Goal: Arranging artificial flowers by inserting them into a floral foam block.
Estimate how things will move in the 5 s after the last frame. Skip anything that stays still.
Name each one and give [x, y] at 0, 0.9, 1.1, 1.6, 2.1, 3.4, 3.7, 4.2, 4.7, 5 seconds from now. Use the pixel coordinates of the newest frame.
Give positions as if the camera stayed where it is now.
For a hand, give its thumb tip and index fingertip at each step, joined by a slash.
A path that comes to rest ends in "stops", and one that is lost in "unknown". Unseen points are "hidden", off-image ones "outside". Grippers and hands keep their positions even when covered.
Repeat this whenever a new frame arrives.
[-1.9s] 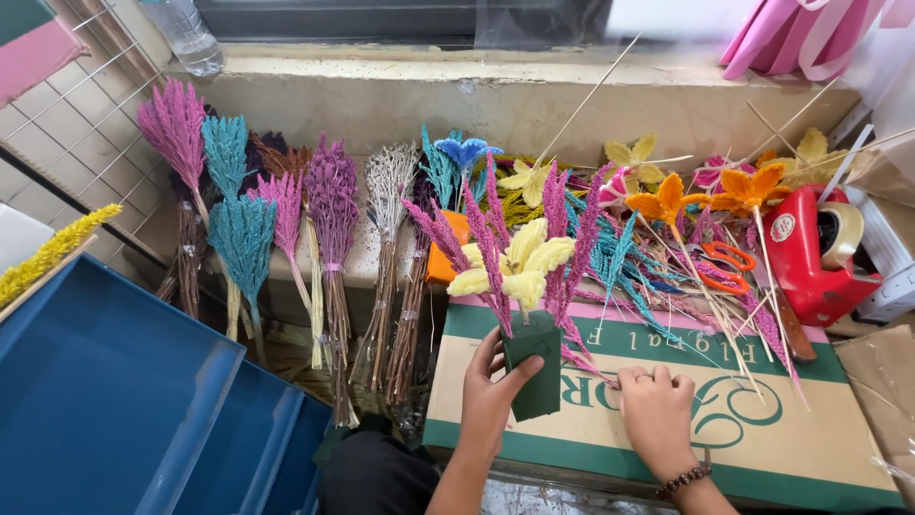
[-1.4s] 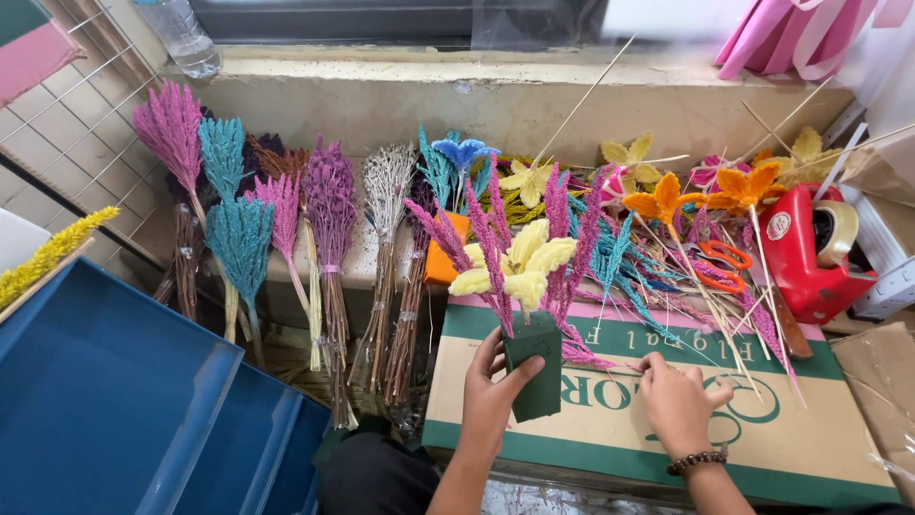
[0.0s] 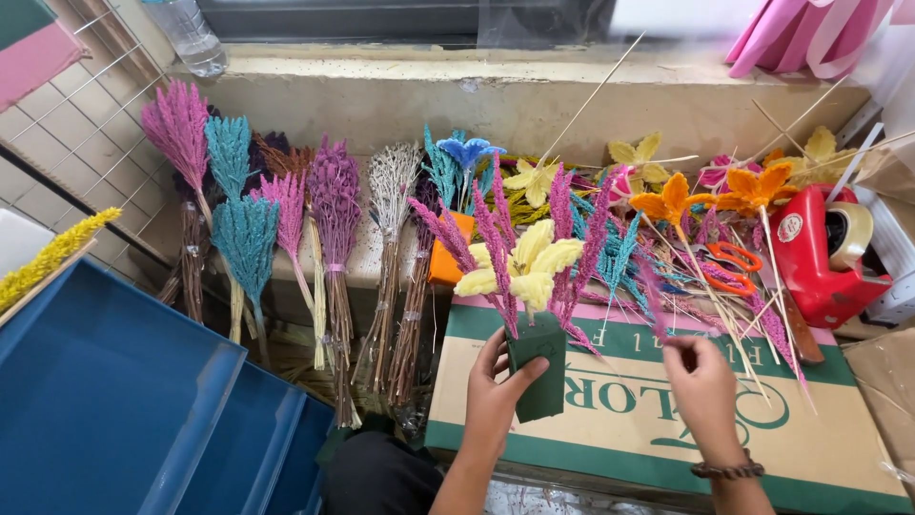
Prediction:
green foam block with yellow flower and pink sprigs: [538, 366] [552, 377] [552, 377] [551, 383] [555, 386] stops
pink dried sprig: [650, 293] [644, 301] [637, 289] [621, 304] [613, 314] [631, 369] [592, 335] [612, 360] [638, 360] [646, 363]
left hand: [543, 359]/[512, 324] [562, 371]/[536, 329] [562, 371]/[537, 330] [563, 376]/[544, 336] [566, 380]/[547, 335] [570, 386]/[544, 333] [565, 378]/[539, 328] [571, 385]/[547, 332] stops
right hand: [667, 348]/[666, 347] [580, 342]/[590, 345] [578, 341]/[587, 340] [571, 356]/[580, 355] [568, 355]/[575, 362] [584, 385]/[595, 388] [600, 382]/[600, 366] [614, 378]/[627, 372] [588, 376]/[605, 385] [593, 376]/[605, 385]

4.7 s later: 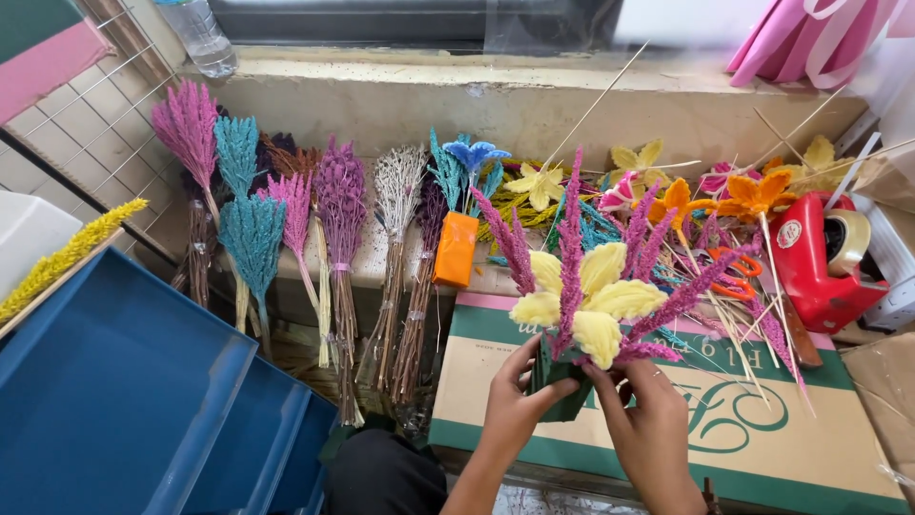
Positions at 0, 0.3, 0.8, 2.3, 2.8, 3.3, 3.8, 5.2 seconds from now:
green foam block with yellow flower and pink sprigs: [560, 383] [561, 384] [563, 389] [568, 392] [571, 390] [581, 401] [589, 398] [599, 401]
pink dried sprig: [643, 351] [650, 355] [641, 345] [628, 348] [590, 333] [586, 355] [585, 385] [611, 390]
left hand: [576, 380]/[552, 328] [576, 382]/[553, 331] [578, 385]/[555, 334] [582, 386]/[560, 335] [580, 380]/[556, 333] [555, 359]/[555, 349] [570, 370]/[564, 356] [597, 384]/[557, 339]
right hand: [591, 373]/[607, 382] [595, 373]/[607, 383] [590, 376]/[590, 360] [598, 372]/[599, 364] [611, 377]/[642, 337] [582, 411]/[590, 377] [584, 415]/[598, 373] [593, 415]/[611, 366]

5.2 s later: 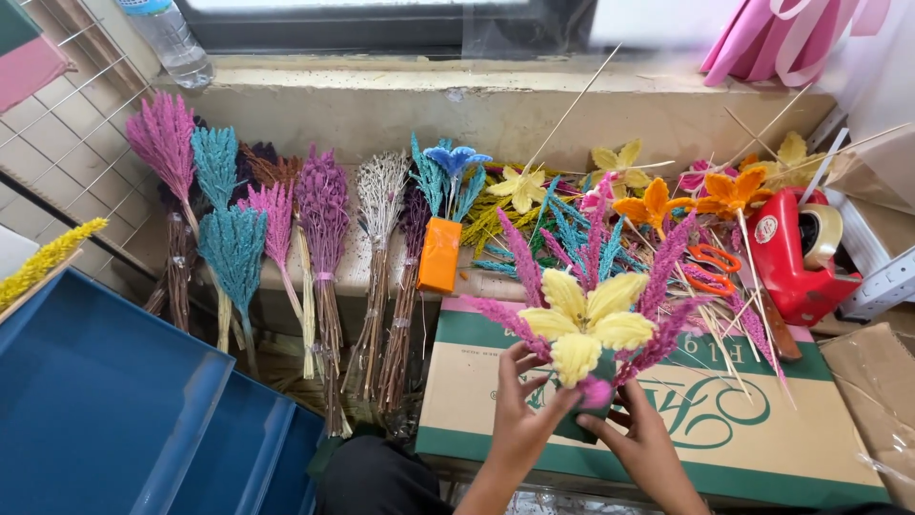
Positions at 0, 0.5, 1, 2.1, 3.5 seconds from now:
green foam block with yellow flower and pink sprigs: [583, 403] [576, 403] [568, 395] [568, 392] [607, 399]
pink dried sprig: [595, 392] [607, 395] [627, 427] [613, 413] hidden
left hand: [579, 388]/[540, 343] [588, 395]/[563, 354] [582, 394]/[561, 360] [579, 389]/[556, 352] [598, 392]/[576, 345]
right hand: [578, 418]/[596, 368] [626, 397]/[643, 364] [628, 390]/[626, 383] [621, 383]/[618, 379] [584, 413]/[612, 378]

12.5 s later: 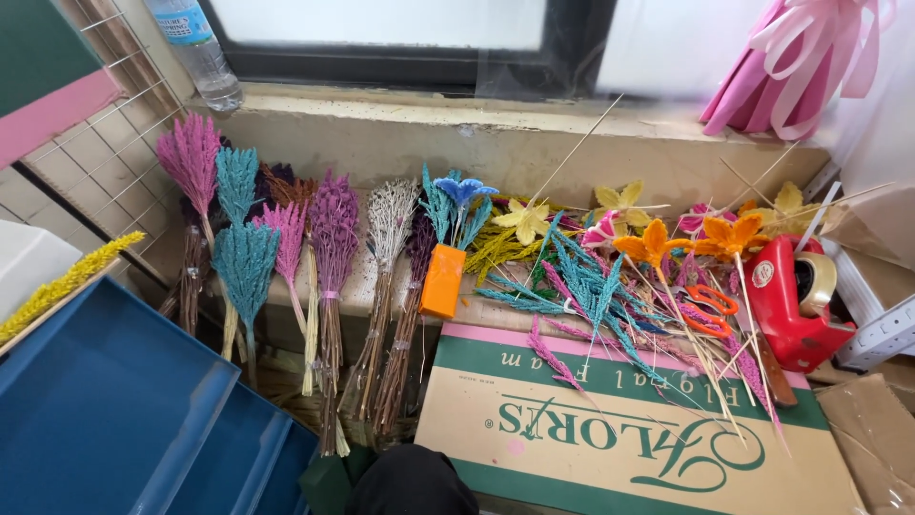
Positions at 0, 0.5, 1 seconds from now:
bare green foam block: [327, 482] [327, 482] [537, 395]

